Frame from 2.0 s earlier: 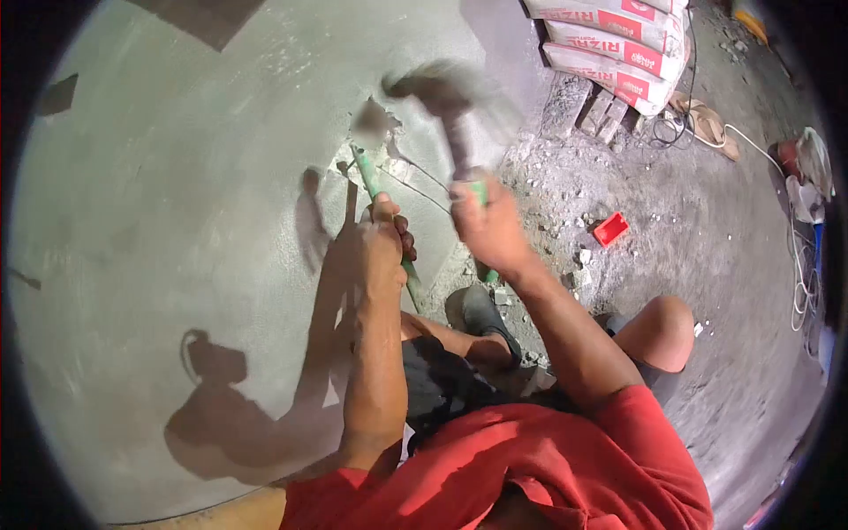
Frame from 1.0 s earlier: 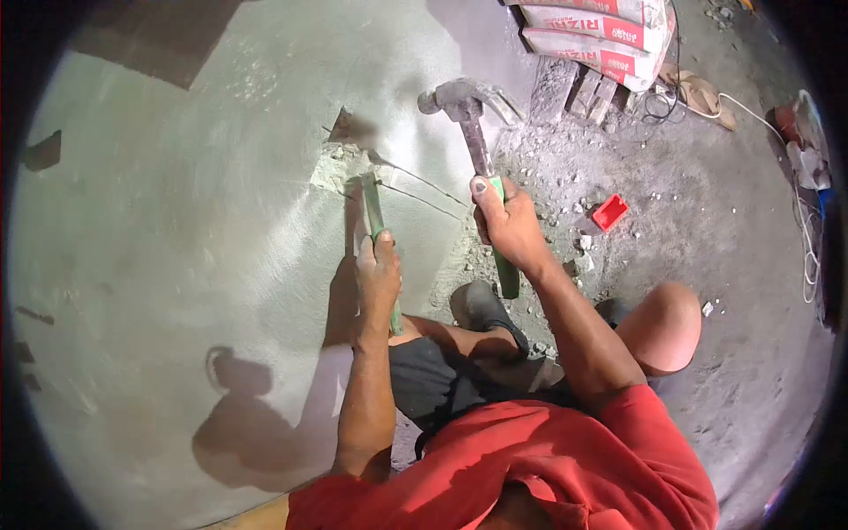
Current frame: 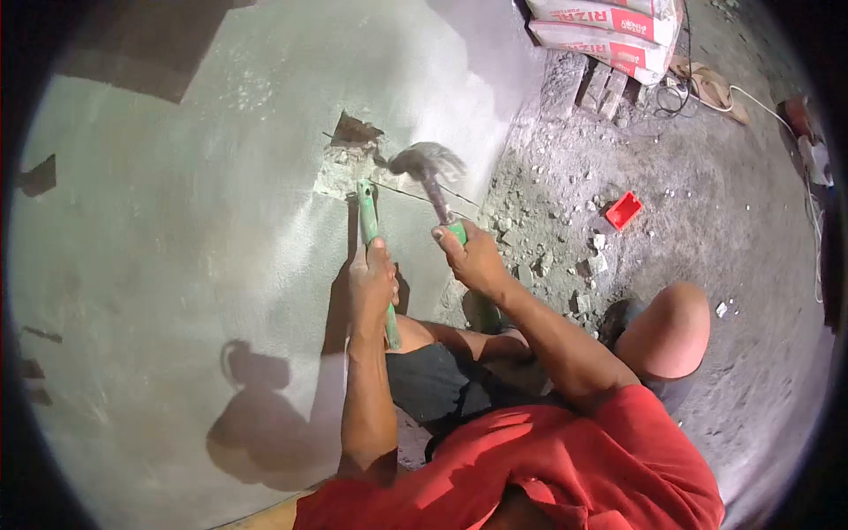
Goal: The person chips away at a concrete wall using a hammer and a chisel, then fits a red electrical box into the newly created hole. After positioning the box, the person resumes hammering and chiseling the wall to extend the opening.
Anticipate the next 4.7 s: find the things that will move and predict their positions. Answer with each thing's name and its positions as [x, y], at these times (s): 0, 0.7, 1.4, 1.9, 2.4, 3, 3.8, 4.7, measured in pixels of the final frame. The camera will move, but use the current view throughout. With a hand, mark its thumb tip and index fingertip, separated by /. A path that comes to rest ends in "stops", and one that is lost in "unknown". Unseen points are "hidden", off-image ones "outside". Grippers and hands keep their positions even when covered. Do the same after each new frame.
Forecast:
claw hammer with green handle: [450, 225] [483, 178] [419, 228] [420, 199] [428, 195] [458, 174] [418, 221] [469, 184]
green-handled chisel tool: [378, 260] [374, 261] [365, 263] [356, 256] [390, 252] [365, 256] stops
left hand: [379, 235]/[389, 257] [376, 239]/[385, 253] [358, 234]/[372, 254] [349, 229]/[364, 250] [397, 243]/[384, 242] [364, 229]/[378, 254] [363, 230]/[377, 248] [370, 235]/[375, 253]
right hand: [436, 229]/[449, 235] [463, 187]/[465, 204] [412, 224]/[423, 228] [402, 213]/[423, 213] [407, 214]/[439, 210] [439, 195]/[456, 205] [423, 210]/[433, 217] [450, 188]/[458, 211]

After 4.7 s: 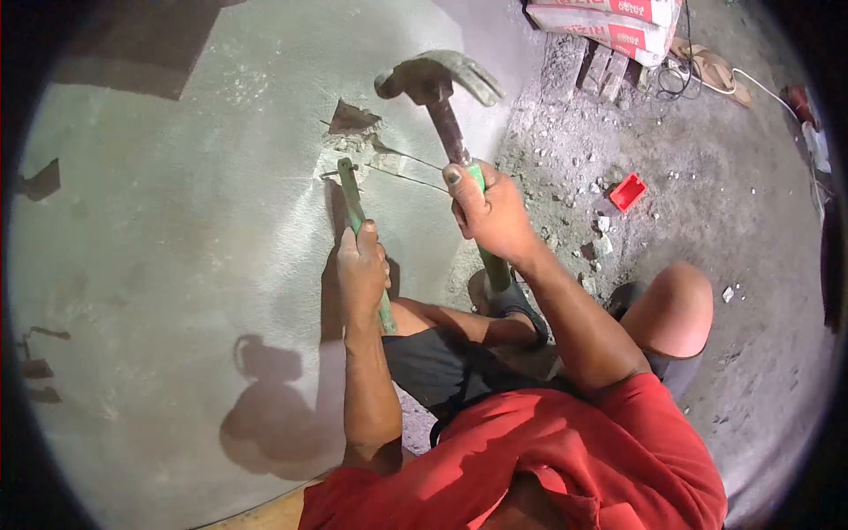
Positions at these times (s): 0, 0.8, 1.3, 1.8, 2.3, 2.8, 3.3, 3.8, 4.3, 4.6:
claw hammer with green handle: [465, 164] [412, 199] [422, 195] [462, 163] [416, 195] [456, 156] [459, 152] [457, 166] [453, 205] [472, 186]
left hand: [369, 219]/[375, 236] [357, 210]/[371, 231] [361, 218]/[374, 236] [371, 221]/[376, 235] [351, 207]/[364, 224] [362, 215]/[372, 231] [361, 220]/[373, 227] [359, 230]/[366, 240] [367, 218]/[371, 236] [369, 218]/[374, 235]
right hand: [445, 168]/[455, 192] [405, 198]/[416, 200] [407, 208]/[435, 206] [449, 162]/[454, 187] [401, 192]/[419, 211] [438, 154]/[444, 185] [435, 154]/[447, 182] [439, 166]/[435, 190] [436, 207]/[426, 232] [456, 185]/[442, 215]

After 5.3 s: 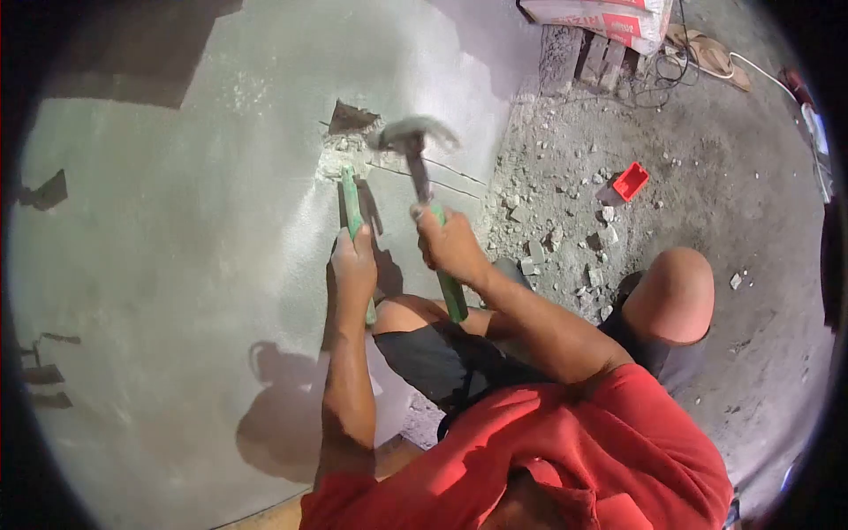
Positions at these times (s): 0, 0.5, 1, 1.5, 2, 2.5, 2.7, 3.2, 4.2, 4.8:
claw hammer with green handle: [428, 205] [499, 156] [458, 178] [465, 179] [446, 195] [422, 218] [490, 180] [416, 229] [421, 187] [436, 171]
green-handled chisel tool: [358, 242] [376, 233] [362, 237] [363, 239] [366, 236] [364, 237] [361, 239] [362, 239] [361, 235] [344, 243]
left hand: [363, 224]/[360, 235] [385, 208]/[388, 226] [365, 207]/[372, 225] [369, 214]/[373, 230] [370, 213]/[375, 229] [368, 215]/[373, 229] [365, 218]/[371, 233] [370, 216]/[374, 230] [362, 208]/[371, 223] [339, 221]/[353, 237]
right hand: [415, 210]/[423, 234] [490, 146]/[480, 182] [438, 180]/[431, 211] [447, 169]/[436, 202] [426, 196]/[424, 219] [414, 216]/[417, 243] [464, 180]/[441, 204] [401, 224]/[410, 249] [407, 195]/[419, 211] [413, 182]/[430, 204]

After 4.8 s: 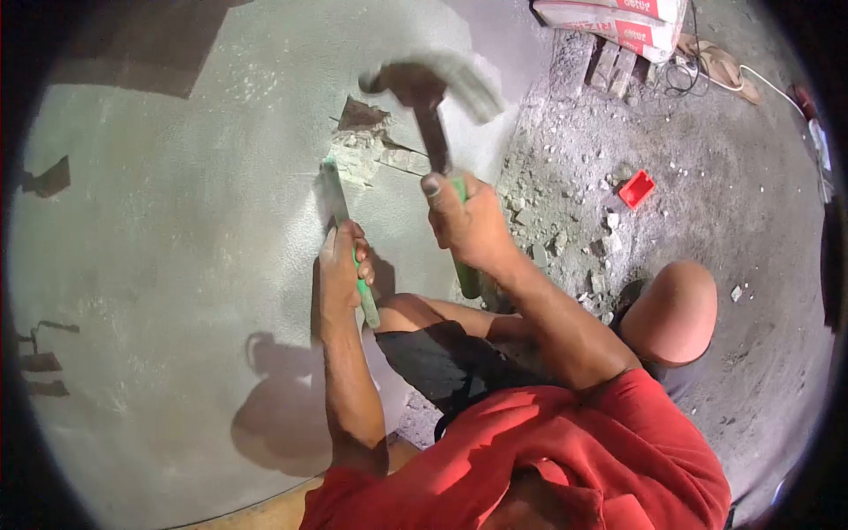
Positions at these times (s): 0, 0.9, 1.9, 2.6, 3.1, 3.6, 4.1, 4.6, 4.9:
claw hammer with green handle: [447, 172] [500, 147] [581, 196] [599, 217] [513, 217] [384, 196] [380, 196] [462, 176] [490, 162]
green-handled chisel tool: [350, 240] [368, 238] [437, 230] [399, 237] [394, 229] [382, 220] [377, 225] [386, 236] [387, 232]
left hand: [346, 218]/[359, 235] [374, 210]/[378, 228] [432, 214]/[439, 212] [397, 216]/[404, 225] [389, 206]/[399, 219] [369, 195]/[392, 206] [364, 201]/[385, 213] [384, 217]/[397, 220] [386, 200]/[395, 214]
right hand: [423, 183]/[438, 205] [482, 143]/[485, 175] [569, 196]/[573, 227] [601, 211]/[589, 244] [497, 226]/[515, 250] [357, 223]/[402, 216] [350, 223]/[384, 199] [437, 193]/[464, 190] [483, 163]/[477, 171]

